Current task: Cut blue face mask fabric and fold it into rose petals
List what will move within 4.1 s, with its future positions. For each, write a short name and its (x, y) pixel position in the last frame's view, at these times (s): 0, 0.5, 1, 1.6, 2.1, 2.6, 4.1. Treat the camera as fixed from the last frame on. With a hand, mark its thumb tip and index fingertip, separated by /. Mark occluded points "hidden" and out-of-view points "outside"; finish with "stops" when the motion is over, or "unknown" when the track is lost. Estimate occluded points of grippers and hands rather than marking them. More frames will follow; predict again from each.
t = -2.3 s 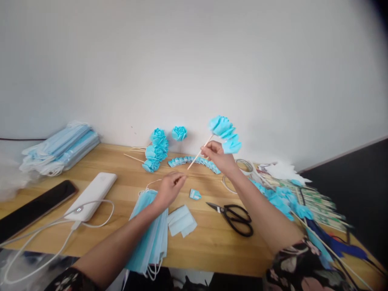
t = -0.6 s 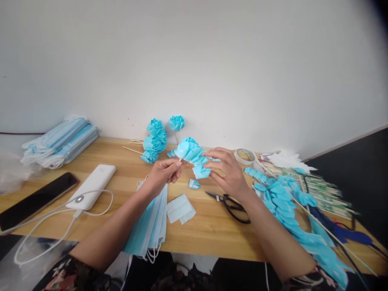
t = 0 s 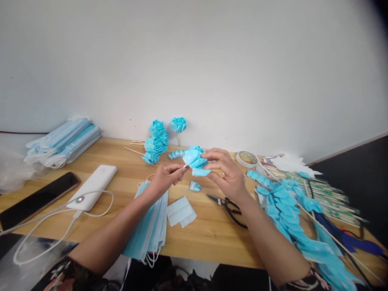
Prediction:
blue fabric rose on a stick: (195, 158) (196, 163) (193, 167) (193, 168) (194, 166) stops
left hand: (189, 167)/(183, 179) (191, 170)/(190, 170) (188, 168)/(190, 157) (190, 172)/(194, 160) (190, 176)/(195, 162) (190, 174)/(184, 166) (192, 177)/(194, 178)
right hand: (205, 171)/(203, 171) (203, 176)/(201, 175) (199, 178)/(196, 177) (197, 177)/(195, 177) (199, 174)/(200, 177) (197, 176)/(201, 166) (197, 174)/(198, 177)

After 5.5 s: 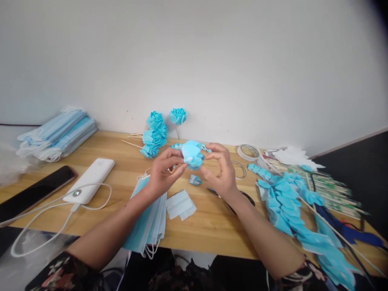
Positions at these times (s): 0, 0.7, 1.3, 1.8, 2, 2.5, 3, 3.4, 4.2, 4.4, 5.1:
blue fabric rose on a stick: (192, 154) (194, 156) (194, 155) (181, 146) (169, 138) (170, 131) (211, 111) (202, 116) (200, 116) stops
left hand: (187, 165)/(187, 166) (191, 168)/(191, 169) (191, 168)/(193, 169) (169, 145)/(170, 155) (161, 139)/(163, 150) (158, 139)/(162, 145) (167, 147)/(173, 150) (172, 149)/(176, 154) stops
right hand: (202, 166)/(205, 160) (196, 166)/(198, 169) (197, 165)/(197, 168) (196, 160)/(192, 161) (173, 168)/(169, 167) (166, 166)/(168, 171) (200, 132)/(198, 134) (197, 135)/(196, 137) (197, 136)/(195, 137) (197, 136)/(195, 138) (205, 141)/(202, 144)

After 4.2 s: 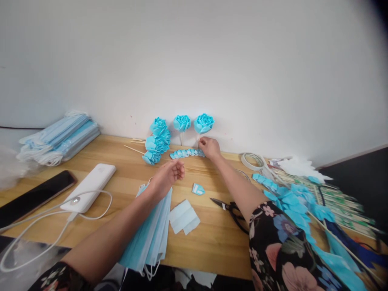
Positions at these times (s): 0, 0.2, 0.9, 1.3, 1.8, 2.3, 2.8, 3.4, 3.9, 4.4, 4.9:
small folded blue petal: (198, 189) (198, 189) (198, 189) (198, 189) (198, 189) (198, 189) (198, 189) (198, 189) (195, 188) (195, 177) (197, 180)
left hand: (179, 160)/(182, 165) (179, 160)/(182, 164) (178, 159)/(182, 164) (180, 161)/(183, 167) (182, 166)/(184, 172) (193, 177)/(191, 186) (196, 188)/(186, 195) (193, 182)/(185, 191) (194, 181)/(195, 184) (195, 178)/(191, 180) (197, 184)/(188, 188)
right hand: (200, 143)/(198, 144) (200, 143)/(198, 145) (208, 149)/(205, 151) (209, 180)/(209, 185) (205, 190)/(211, 197) (196, 195)/(204, 202) (204, 187)/(210, 195) (209, 184)/(205, 184) (201, 184)/(198, 183) (205, 176)/(200, 167) (202, 177)/(199, 168)

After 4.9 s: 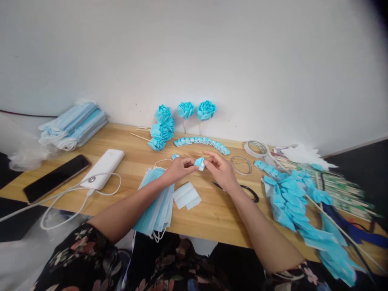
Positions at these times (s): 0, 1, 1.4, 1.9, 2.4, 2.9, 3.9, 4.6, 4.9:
small folded blue petal: (199, 163) (199, 158) (199, 158) (184, 150) (183, 152) (184, 154) (187, 155) stops
cut blue and white mask piece: (185, 194) (185, 194) (185, 194) (185, 194) (185, 194) (185, 194) (190, 182) (197, 162) (196, 168)
cut pale blue mask piece: (192, 202) (192, 202) (192, 202) (192, 202) (192, 202) (192, 202) (193, 193) (193, 189) (193, 189)
left hand: (199, 167)/(191, 170) (198, 161)/(191, 167) (196, 159)/(191, 164) (179, 151)/(177, 156) (179, 152)/(178, 154) (181, 155)/(183, 155) (187, 154)/(190, 153) (197, 167)/(196, 163) (197, 168)/(201, 158)
right hand: (205, 161)/(201, 153) (202, 164)/(200, 152) (203, 164)/(201, 152) (206, 161)/(203, 152) (206, 163)/(200, 155) (205, 162)/(200, 156) (195, 174)/(193, 178) (207, 160)/(204, 162) (209, 156)/(201, 158)

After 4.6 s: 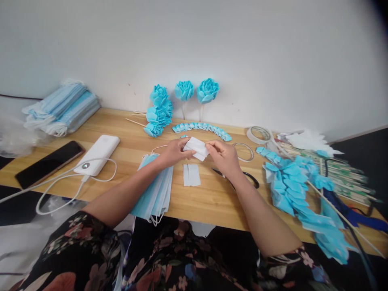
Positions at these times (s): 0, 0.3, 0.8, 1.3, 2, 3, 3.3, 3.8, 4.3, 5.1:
cut blue and white mask piece: (196, 148) (196, 154) (194, 150) (200, 151) (202, 156) (194, 142) (191, 139) (193, 141) stops
left hand: (197, 153)/(196, 149) (196, 154)/(201, 144) (193, 151)/(198, 138) (200, 156)/(197, 158) (200, 154)/(188, 159) (196, 143)/(194, 146) (194, 140)/(192, 143) (196, 142)/(195, 147) (197, 144)/(195, 148) (197, 148)/(196, 149)
right hand: (208, 145)/(204, 148) (210, 141)/(201, 144) (194, 158)/(192, 144) (207, 145)/(203, 149) (205, 147)/(203, 152) (213, 144)/(209, 134) (207, 148)/(202, 143) (203, 149)/(203, 146) (205, 148)/(203, 150) (205, 147)/(206, 140)

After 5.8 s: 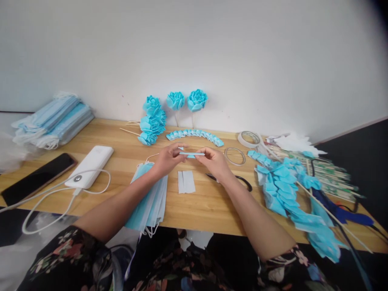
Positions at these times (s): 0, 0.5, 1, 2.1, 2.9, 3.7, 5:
cut blue and white mask piece: (192, 154) (205, 140) (212, 136) (208, 138) (194, 149) (198, 148) (184, 159)
left hand: (189, 156)/(189, 147) (182, 150)/(183, 141) (180, 149)/(183, 142) (181, 148)/(183, 143) (189, 153)/(183, 159) (186, 154)/(186, 152) unknown
right hand: (196, 155)/(196, 157) (208, 144)/(209, 147) (214, 140)/(216, 143) (210, 142)/(212, 145) (199, 150)/(198, 153) (197, 151)/(199, 154) (187, 159)/(186, 160)

